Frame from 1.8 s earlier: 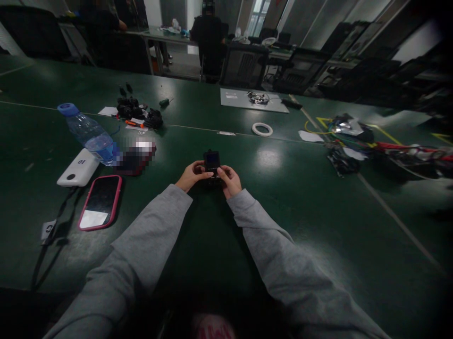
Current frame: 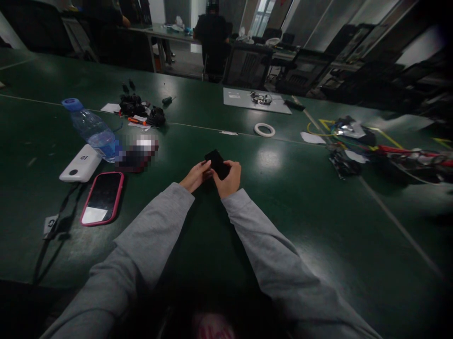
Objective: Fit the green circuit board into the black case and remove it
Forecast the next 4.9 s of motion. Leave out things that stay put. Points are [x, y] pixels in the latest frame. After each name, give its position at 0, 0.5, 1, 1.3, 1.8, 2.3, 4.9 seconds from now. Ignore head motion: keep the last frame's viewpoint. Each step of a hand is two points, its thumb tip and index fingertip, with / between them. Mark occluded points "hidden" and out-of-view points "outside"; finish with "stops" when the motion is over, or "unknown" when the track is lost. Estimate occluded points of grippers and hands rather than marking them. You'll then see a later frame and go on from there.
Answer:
green circuit board with small screen: [209, 167] [203, 168] hidden hidden hidden hidden [195, 167]
black case: [217, 164] [201, 166] [210, 164] [198, 171] [200, 172] [208, 170] [215, 161]
left hand: [210, 161]/[212, 161] [198, 154]/[207, 157] [195, 152]/[209, 158] [185, 150]/[206, 156] [185, 150]/[206, 157] [197, 153]/[214, 161] [183, 152]/[203, 156]
right hand: [214, 169]/[224, 163] [216, 170]/[220, 164] [211, 174]/[218, 160] [198, 185]/[200, 169] [195, 185]/[207, 166] [202, 178]/[216, 164] [228, 159]/[223, 155]

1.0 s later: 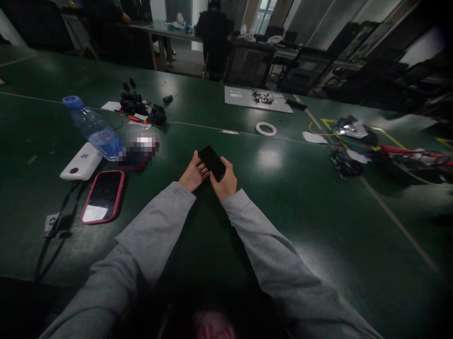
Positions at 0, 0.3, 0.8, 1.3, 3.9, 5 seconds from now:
black case: [212, 163] [199, 170] [201, 171] [210, 169] [216, 160] hidden
left hand: [196, 150]/[210, 157] [185, 149]/[207, 155] [186, 149]/[207, 156] [197, 152]/[215, 160] [184, 151]/[203, 155] [182, 150]/[203, 152]
right hand: [212, 174]/[218, 159] [199, 184]/[201, 168] [195, 185]/[208, 165] [203, 177]/[217, 163] [229, 159]/[224, 154] unknown

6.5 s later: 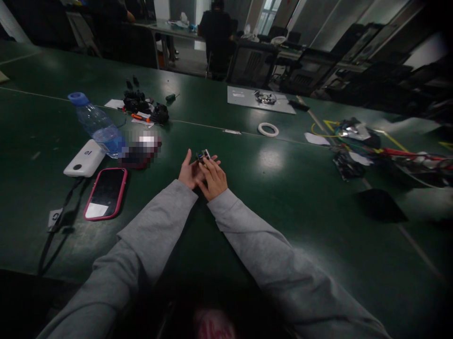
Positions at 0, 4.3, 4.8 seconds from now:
green circuit board with small screen: [202, 158] [218, 162] [215, 162]
black case: [381, 205] [218, 161] [216, 161]
left hand: [190, 150]/[211, 153] [217, 168]/[218, 161] [216, 169]/[215, 160]

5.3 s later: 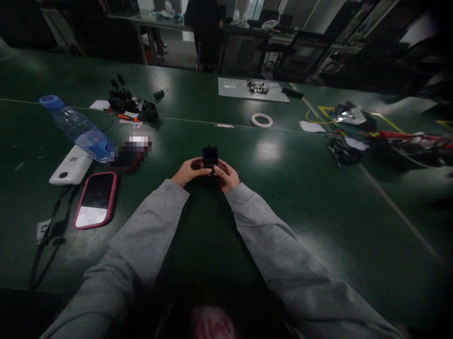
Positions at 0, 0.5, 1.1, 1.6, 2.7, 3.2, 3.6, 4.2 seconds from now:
green circuit board with small screen: [210, 162] [210, 162] [205, 159] [205, 158] [204, 156] [203, 154] [202, 154] [190, 159]
black case: [210, 163] [210, 163] [205, 160] [205, 159] [204, 157] [203, 155] [202, 155] [190, 159]
left hand: [210, 172]/[208, 160] [209, 171]/[207, 159] [205, 167]/[203, 156] [204, 166]/[201, 153] [202, 163]/[198, 151] [201, 159]/[196, 150] [200, 158]/[195, 150] [180, 146]/[199, 151]
right hand: [216, 168]/[216, 160] [216, 168]/[216, 159] [212, 164]/[212, 156] [210, 167]/[211, 158] [206, 170]/[210, 159] [203, 173]/[207, 159] [202, 170]/[209, 156] [197, 176]/[203, 160]

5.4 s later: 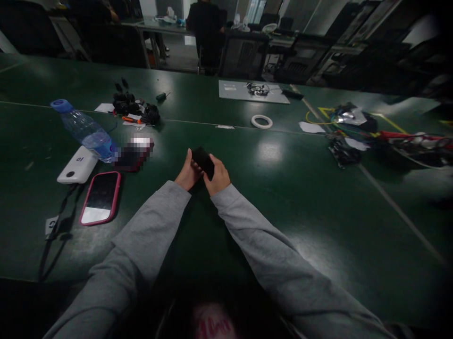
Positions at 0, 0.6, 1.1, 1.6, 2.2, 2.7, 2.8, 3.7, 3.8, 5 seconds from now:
black case: [203, 162] [196, 169] [199, 167] [200, 167] [212, 158] [219, 159] [214, 160] [208, 162] [210, 163] hidden
left hand: [189, 148]/[206, 154] [183, 149]/[198, 161] [185, 149]/[206, 153] unknown
right hand: [205, 172]/[210, 155] [189, 182]/[202, 161] [195, 178]/[202, 160] [196, 178]/[203, 163] [215, 167]/[219, 157] [226, 156]/[212, 160] [224, 154]/[210, 160] [210, 167]/[212, 157] [206, 171]/[214, 156] unknown

